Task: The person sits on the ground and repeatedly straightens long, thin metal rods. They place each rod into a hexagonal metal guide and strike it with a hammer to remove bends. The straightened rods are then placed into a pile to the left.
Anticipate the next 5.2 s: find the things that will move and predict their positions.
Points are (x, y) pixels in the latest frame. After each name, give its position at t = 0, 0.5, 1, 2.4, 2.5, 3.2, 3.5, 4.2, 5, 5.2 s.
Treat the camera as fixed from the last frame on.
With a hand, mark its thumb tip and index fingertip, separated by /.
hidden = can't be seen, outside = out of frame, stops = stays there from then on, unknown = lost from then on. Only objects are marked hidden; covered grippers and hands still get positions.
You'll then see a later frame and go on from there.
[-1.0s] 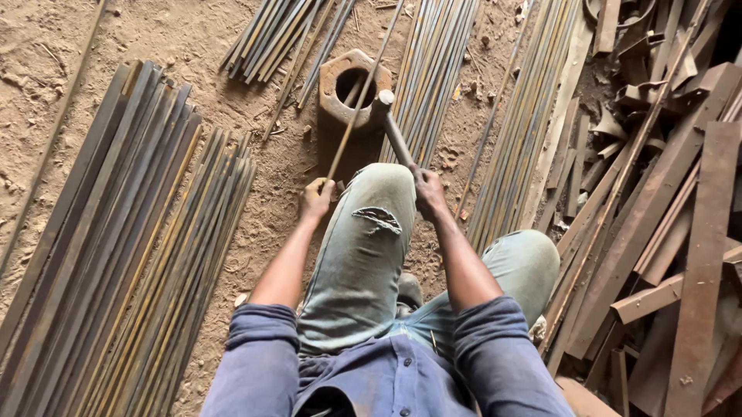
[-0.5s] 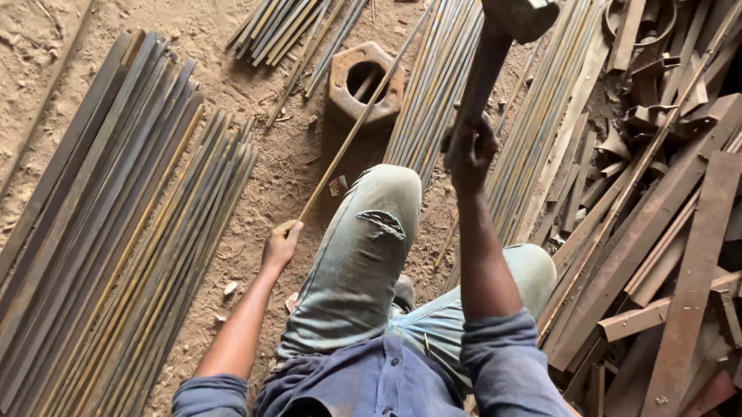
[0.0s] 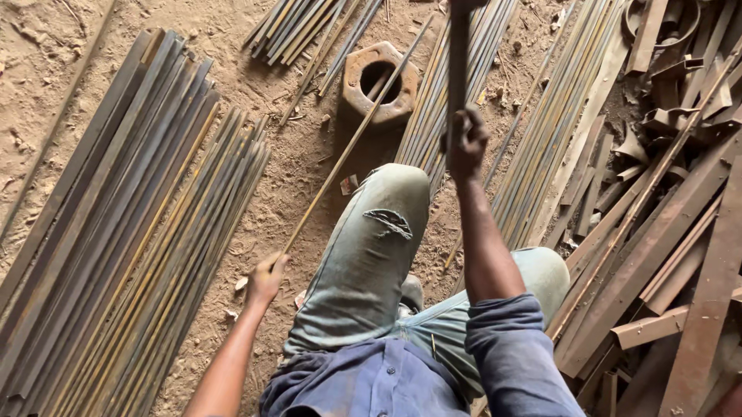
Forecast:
long thin metal rod: (356, 134) (336, 175) (371, 104) (377, 80) (375, 86) (558, 98) (585, 97) (485, 88) (397, 68) (400, 63)
steel hammer: (459, 64) (431, 113) (419, 129) (408, 131) (408, 132) (410, 130) (410, 130) (407, 123) (463, 90) (412, 108)
left hand: (284, 258)/(285, 256) (260, 296)/(261, 291) (302, 211)/(301, 221) (328, 181)/(325, 170) (322, 189)/(315, 184) (535, 154)/(562, 183) (565, 144)/(586, 179) (445, 173)/(468, 184) (354, 143)/(352, 167) (358, 133)/(355, 156)
right hand: (458, 113)/(449, 116) (435, 145)/(432, 146) (431, 169)/(424, 179) (428, 174)/(423, 180) (427, 175)/(422, 182) (428, 175)/(418, 175) (426, 182)/(418, 180) (418, 183)/(416, 178) (455, 149)/(447, 153) (426, 154)/(424, 156)

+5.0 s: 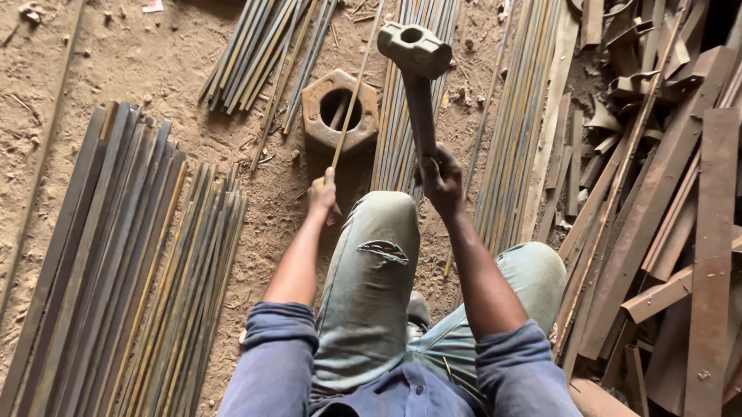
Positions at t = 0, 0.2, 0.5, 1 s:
long thin metal rod: (357, 88) (359, 83) (356, 81) (340, 103)
steel hammer: (420, 102) (377, 126) (386, 144) (383, 133)
left hand: (330, 168)/(334, 190) (332, 158)/(334, 179) (333, 153)/(334, 175) (303, 204)/(310, 219)
right hand: (424, 160)/(418, 164) (400, 167)/(398, 169) (400, 180)/(408, 180) (395, 167)/(395, 174)

